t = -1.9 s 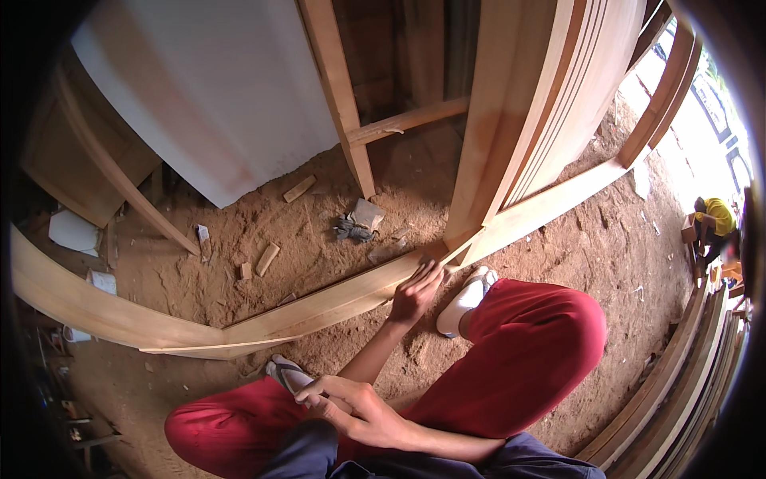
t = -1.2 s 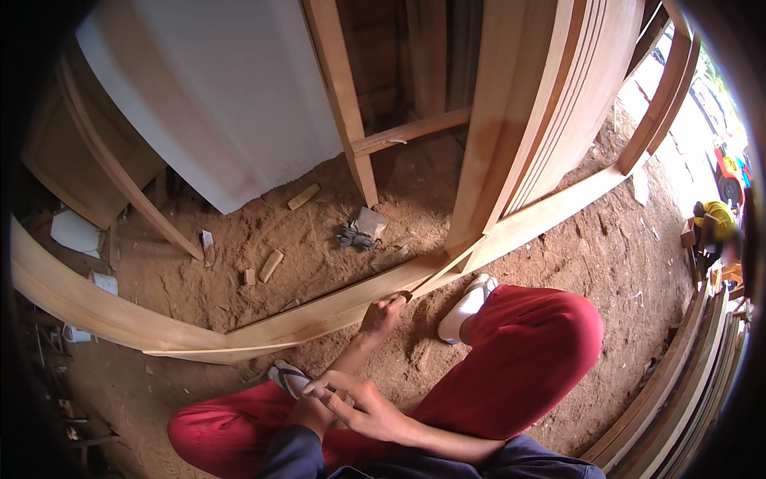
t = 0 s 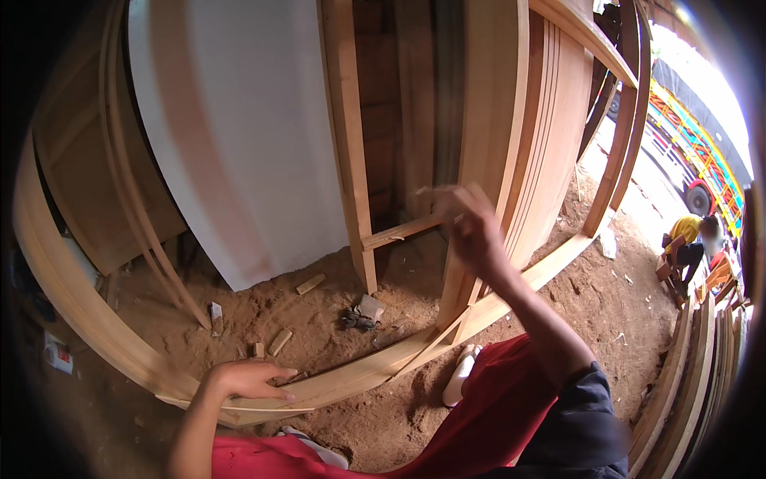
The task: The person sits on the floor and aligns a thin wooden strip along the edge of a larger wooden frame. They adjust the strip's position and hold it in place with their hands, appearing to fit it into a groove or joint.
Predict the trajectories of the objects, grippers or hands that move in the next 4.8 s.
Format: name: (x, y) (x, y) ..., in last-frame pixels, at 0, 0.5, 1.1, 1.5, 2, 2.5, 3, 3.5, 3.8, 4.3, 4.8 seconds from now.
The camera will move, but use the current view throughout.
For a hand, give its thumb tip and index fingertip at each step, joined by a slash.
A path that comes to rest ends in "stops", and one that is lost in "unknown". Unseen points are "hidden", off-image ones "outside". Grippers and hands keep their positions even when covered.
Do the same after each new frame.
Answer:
worn brown piece of sandpaper: (436, 198) (500, 155) (512, 164) (502, 153) (482, 239) (497, 169) (506, 178) (495, 259) (513, 207) (509, 211) (503, 226)
left hand: (294, 400)/(293, 374) (243, 388)/(238, 366) (241, 390)/(237, 367) (240, 390)/(235, 368) (237, 392)/(232, 369) (245, 386)/(241, 362) stops
right hand: (450, 212)/(435, 196) (512, 172)/(504, 149) (512, 183)/(511, 160) (522, 165)/(510, 140) (497, 250)/(482, 237) (510, 188)/(496, 169) (521, 203)/(516, 170) (498, 266)/(493, 268) (512, 219)/(510, 209) (511, 218)/(504, 212) (505, 229)/(498, 227)

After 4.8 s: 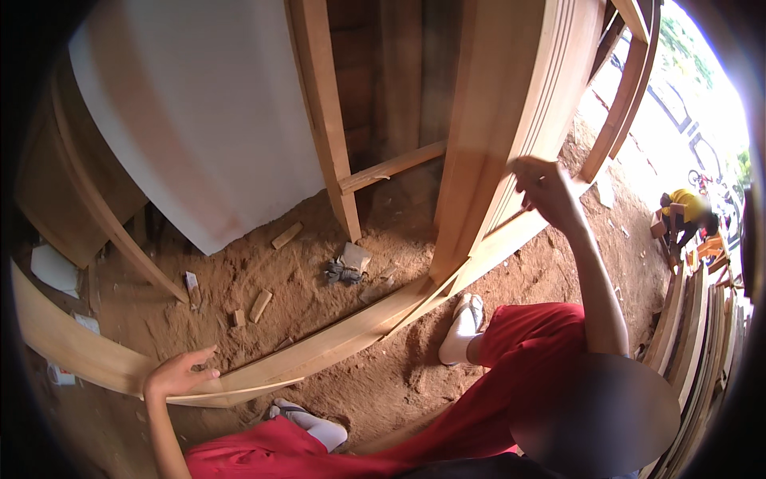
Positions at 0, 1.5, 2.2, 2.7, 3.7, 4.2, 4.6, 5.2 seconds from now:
worn brown piece of sandpaper: (515, 166) (598, 12) (549, 29) outside (525, 61) (513, 116) (516, 117) outside
right hand: (518, 170)/(508, 166) (609, 50)/(617, 18) (544, 68)/(545, 29) outside (543, 73)/(526, 67) (520, 128)/(513, 129) (524, 135)/(517, 126) (562, 8)/outside

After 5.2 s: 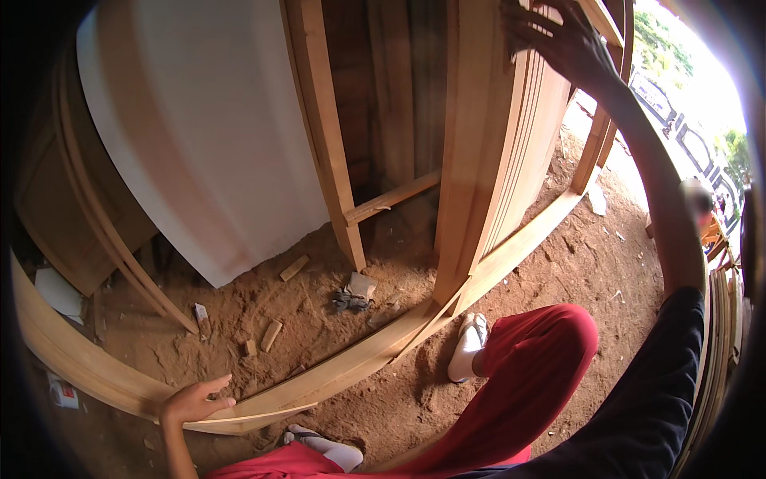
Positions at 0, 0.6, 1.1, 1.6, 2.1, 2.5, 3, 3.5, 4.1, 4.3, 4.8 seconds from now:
worn brown piece of sandpaper: (509, 29) (474, 250) (489, 173) (513, 34) outside (513, 50) (473, 260) (382, 303) (298, 328) (298, 318) (328, 282)
left hand: (234, 405)/(227, 376) (236, 404)/(227, 377) (238, 404)/(230, 376) (238, 406)/(228, 378) (237, 406)/(230, 378) (237, 406)/(229, 377) (234, 404)/(226, 376) (244, 394)/(235, 361) (297, 321)/(301, 298) (294, 310)/(293, 298) (313, 318)/(302, 286)
right hand: (535, 36)/(519, 22) (485, 240)/(480, 236) (503, 180)/(490, 175) (530, 38)/(511, 30) outside (525, 56)/(500, 49) (481, 270)/(467, 268) (381, 302)/(385, 295) (306, 321)/(302, 320) (308, 313)/(305, 308) (332, 269)/(322, 266)

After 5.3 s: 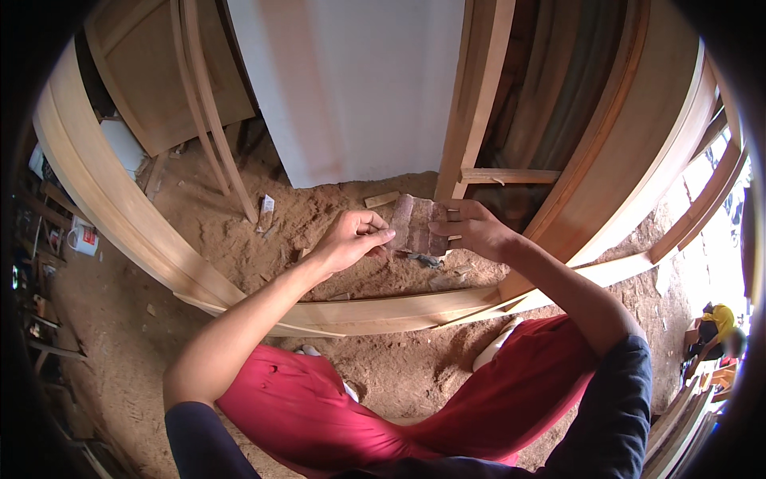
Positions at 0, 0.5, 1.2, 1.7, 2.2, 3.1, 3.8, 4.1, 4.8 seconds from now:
worn brown piece of sandpaper: (419, 226) (484, 231) (482, 240) (500, 236) (485, 274) (414, 273) (465, 272) (407, 300) (377, 317)
left hand: (392, 233)/(389, 238) (387, 295)/(385, 269) (354, 307)/(358, 274) (351, 305)/(352, 272) (355, 304)/(359, 271) (335, 310)/(338, 275) (342, 308)/(346, 272) (340, 304)/(343, 272) unknown
right hand: (434, 224)/(428, 210) (488, 231)/(492, 214) (494, 232)/(493, 219) (499, 233)/(495, 216) (504, 262)/(493, 240) (427, 292)/(430, 273) (463, 287)/(458, 267) (407, 290)/(404, 276) (372, 301)/(380, 302)

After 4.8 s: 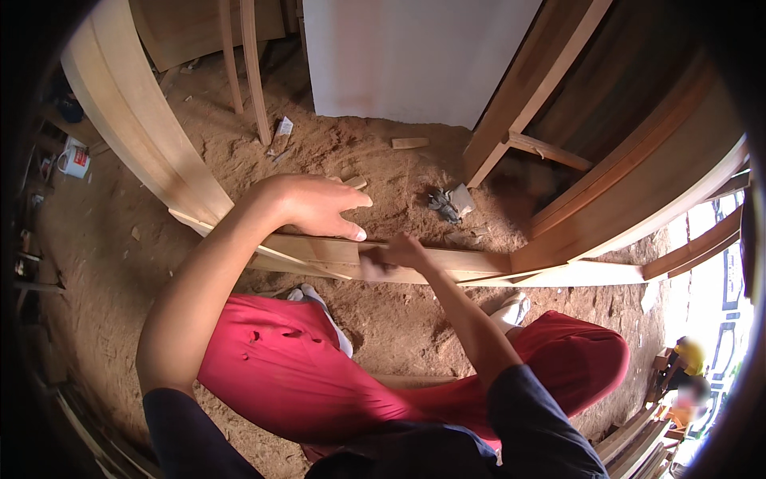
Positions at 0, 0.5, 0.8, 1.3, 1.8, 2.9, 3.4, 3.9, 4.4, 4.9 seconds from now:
worn brown piece of sandpaper: (376, 263) (373, 253) (352, 179) hidden hidden hidden hidden (371, 264) (371, 280) (404, 189)
right hand: (373, 246)/(380, 248) (379, 243)/(383, 241) (363, 192)/(362, 186) (326, 233)/(313, 223) (318, 256)/(307, 246) (326, 253)/(314, 242) (316, 249)/(308, 237) (367, 263)/(369, 257) (372, 274)/(370, 266) (396, 220)/(391, 215)

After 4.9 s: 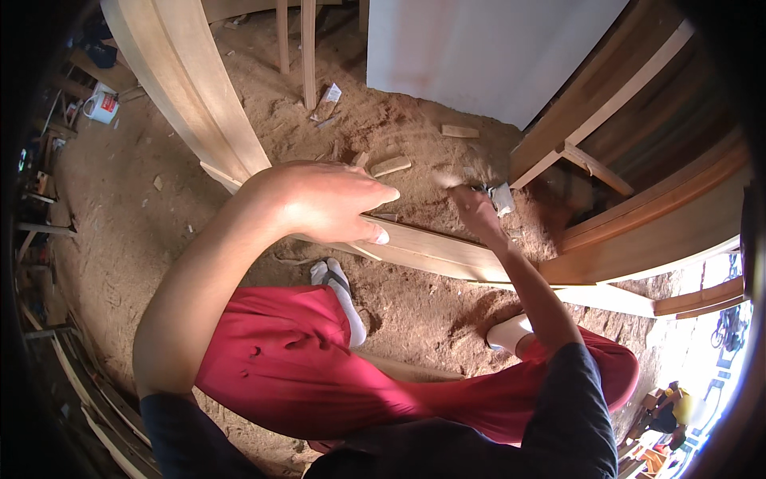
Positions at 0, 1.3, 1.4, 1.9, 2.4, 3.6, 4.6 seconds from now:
worn brown piece of sandpaper: (450, 180) (497, 243) (470, 281) (483, 198) (513, 256) (395, 214) (342, 140)
right hand: (437, 210)/(432, 204) (478, 249)/(473, 247) (475, 259)/(470, 261) (480, 233)/(476, 230) (515, 242)/(509, 241) (397, 214)/(389, 211) (354, 165)/(345, 163)

